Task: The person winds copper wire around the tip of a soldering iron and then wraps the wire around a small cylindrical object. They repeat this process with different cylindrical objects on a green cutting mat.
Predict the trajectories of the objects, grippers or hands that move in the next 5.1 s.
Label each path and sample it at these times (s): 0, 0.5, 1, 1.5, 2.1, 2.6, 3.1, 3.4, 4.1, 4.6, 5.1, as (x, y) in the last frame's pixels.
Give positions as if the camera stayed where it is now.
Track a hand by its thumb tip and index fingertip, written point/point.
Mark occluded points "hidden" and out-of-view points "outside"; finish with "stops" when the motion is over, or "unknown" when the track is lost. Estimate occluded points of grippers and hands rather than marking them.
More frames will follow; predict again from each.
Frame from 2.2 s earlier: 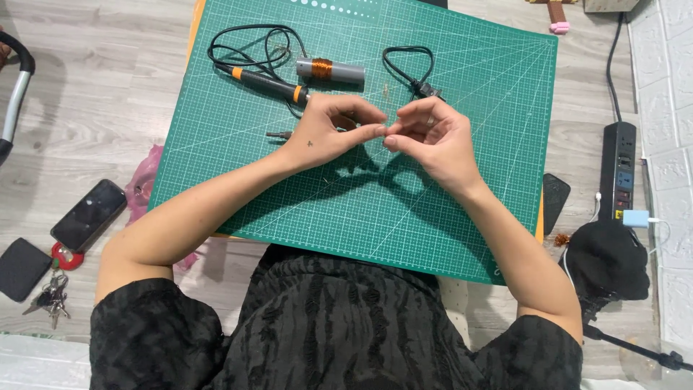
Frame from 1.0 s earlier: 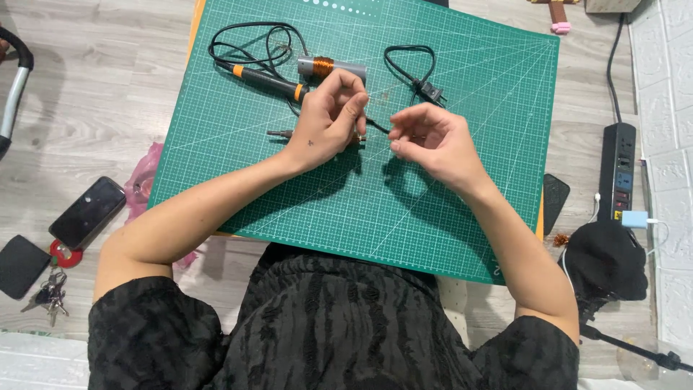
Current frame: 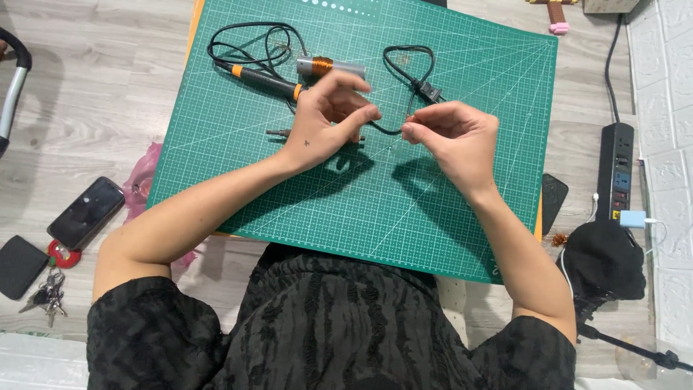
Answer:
thin copper wire with small ring coil: (410, 119) (406, 116) (390, 123) (394, 145) (432, 115) (461, 109) (420, 103) (409, 113) (399, 110) (396, 110) (388, 121)
left hand: (376, 116)/(368, 91) (377, 118)/(380, 114) (377, 118)/(388, 113) (380, 124)/(388, 126) (366, 195)/(400, 130) (363, 191)/(401, 143) (381, 160)/(400, 119) (381, 133)/(396, 117) (382, 133)/(391, 116) (380, 135)/(390, 115) (380, 128)/(385, 119)
right hand: (407, 130)/(415, 115) (410, 127)/(418, 104) (398, 150)/(390, 126) (419, 138)/(401, 154) (475, 92)/(457, 91) (495, 90)/(479, 86) (425, 105)/(436, 98) (405, 118)/(405, 103) (403, 117)/(406, 103) (400, 115)/(405, 104) (398, 125)/(395, 115)

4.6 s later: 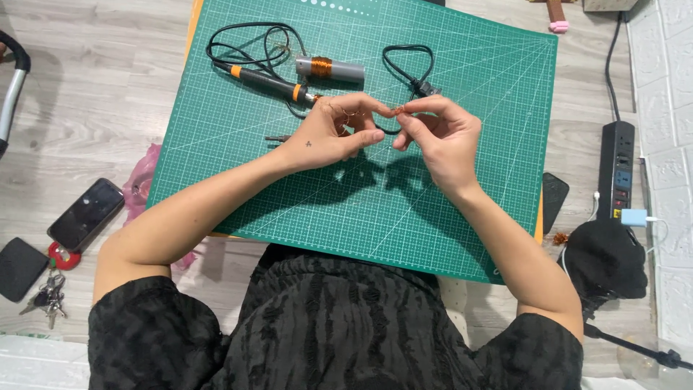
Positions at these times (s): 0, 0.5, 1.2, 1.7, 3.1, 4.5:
thin copper wire with small ring coil: (396, 110) (388, 121) (390, 135) (403, 127) (430, 126) (392, 139)
left hand: (380, 135)/(390, 115) (381, 128)/(385, 120) (382, 125)/(387, 128) (383, 131)/(386, 134) (375, 124)/(376, 123) (388, 133)/(394, 131)
right hand: (401, 115)/(405, 104) (399, 125)/(395, 115) (399, 139)/(397, 131) (430, 114)/(414, 108) (452, 100)/(468, 93) (397, 127)/(422, 132)

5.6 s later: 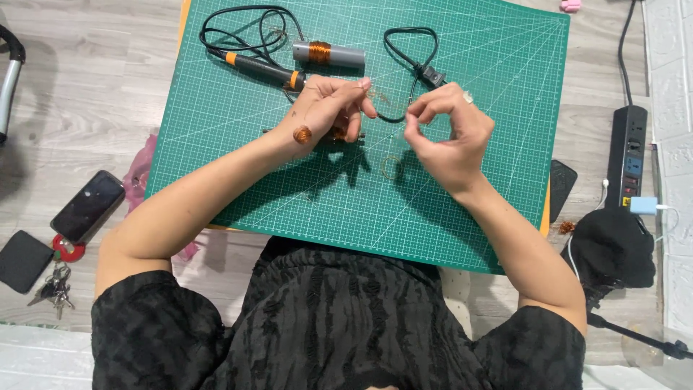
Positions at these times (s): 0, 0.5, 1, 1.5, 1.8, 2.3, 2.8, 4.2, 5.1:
thin copper wire with small ring coil: (374, 100) (396, 86) (391, 86) (396, 86) (397, 87) (408, 96) (389, 117) (382, 123) (378, 129)
left hand: (362, 81)/(371, 114) (364, 93)/(374, 86) (355, 78)/(356, 68) (361, 95)/(346, 36) (374, 111)/(383, 85) (367, 97)/(375, 93) (382, 120)/(382, 113) (381, 113)/(382, 119) (375, 113)/(374, 113)
right hand: (411, 108)/(422, 124) (436, 93)/(433, 78) (454, 97)/(434, 84) (468, 92)/(453, 70) (446, 95)/(435, 85) (429, 104)/(440, 86) (398, 134)/(391, 141) (385, 123)/(386, 130) (386, 142)/(388, 151)

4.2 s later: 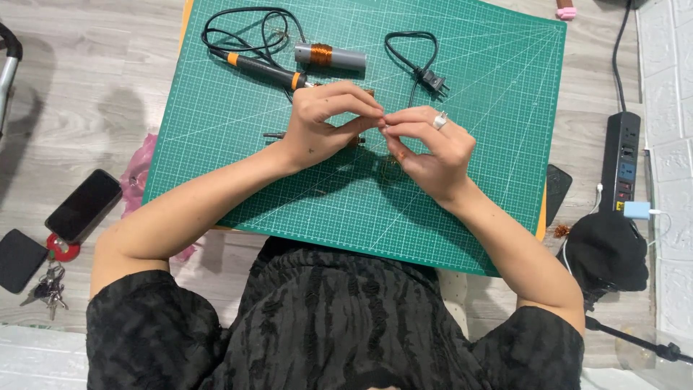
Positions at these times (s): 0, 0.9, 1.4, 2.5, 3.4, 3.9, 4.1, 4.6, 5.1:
thin copper wire with small ring coil: (382, 121) (379, 127) (388, 133) (417, 116) (408, 118) (416, 122) (428, 106) (396, 108) (389, 101)
left hand: (381, 112)/(383, 118) (376, 112)/(374, 112) (375, 106)/(367, 103) (377, 113)/(374, 111) (377, 118)/(373, 117) (380, 119)/(374, 120) (377, 116)/(377, 117) (354, 111)/(352, 94) (343, 54)/(339, 101)
right hand: (386, 122)/(386, 129) (386, 141)/(388, 149) (402, 129)/(404, 139) (459, 95)/(474, 97) (458, 110)/(467, 127) (467, 100)/(479, 117) (479, 81)/(489, 95) (429, 95)/(435, 105) (428, 99)/(435, 109)

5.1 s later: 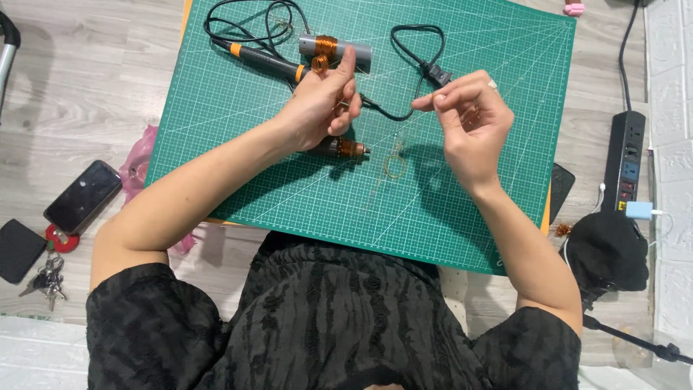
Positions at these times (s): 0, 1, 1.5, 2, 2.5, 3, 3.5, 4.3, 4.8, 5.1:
thin copper wire with small ring coil: (395, 97) (412, 118) (410, 120) (402, 122) (441, 123) (439, 106) (415, 119) (409, 119) (407, 124) (401, 124)
left hand: (349, 49)/(344, 97) (379, 119)/(369, 129) (368, 137)/(354, 147) (373, 107)/(367, 116) (376, 96)/(377, 77) (389, 150)/(391, 119) (377, 95)/(381, 96) (383, 115)/(379, 113) (366, 103)/(384, 88) (352, 87)/(368, 72)
right hand: (434, 97)/(441, 107) (431, 99)/(444, 100) (413, 114)/(423, 115) (413, 116)/(420, 95) (433, 117)/(442, 76) (445, 104)/(460, 66) (422, 111)/(444, 93) (426, 106)/(439, 96) (413, 111)/(421, 101) (404, 131)/(418, 93)

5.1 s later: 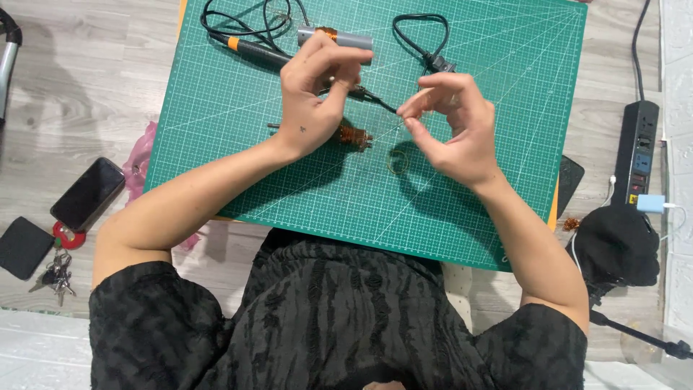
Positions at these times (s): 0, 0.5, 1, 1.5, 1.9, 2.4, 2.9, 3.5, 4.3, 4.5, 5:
thin copper wire with small ring coil: (405, 115) (424, 78) (485, 79) (473, 93) (472, 90) (473, 86) (471, 101) (496, 140) (460, 109) (462, 104) (461, 101)
brown cylindrical tool with copper winding and pointed tip: (342, 135) (342, 135) (354, 177) (337, 169) (337, 77) (336, 65) (335, 63) (328, 48) stops
left hand: (354, 75)/(370, 60) (333, 35)/(345, 28) (352, 228)/(419, 129) (327, 190)/(372, 165) (344, 93)/(368, 78) (325, 71)/(352, 48) (341, 66)/(347, 59) (369, 98)/(401, 71) (346, 45)/(367, 62) (343, 44)/(346, 58) (322, 17)/(318, 16)
right hand: (409, 122)/(424, 81) (454, 81)/(450, 75) (472, 59)/(478, 65) (496, 50)/(502, 54) (492, 51)/(497, 55) (487, 53)/(503, 79) (568, 58)/(546, 92) (621, 61)/(581, 96) (503, 54)/(498, 79) (514, 50)/(513, 75) (483, 61)/(500, 90)

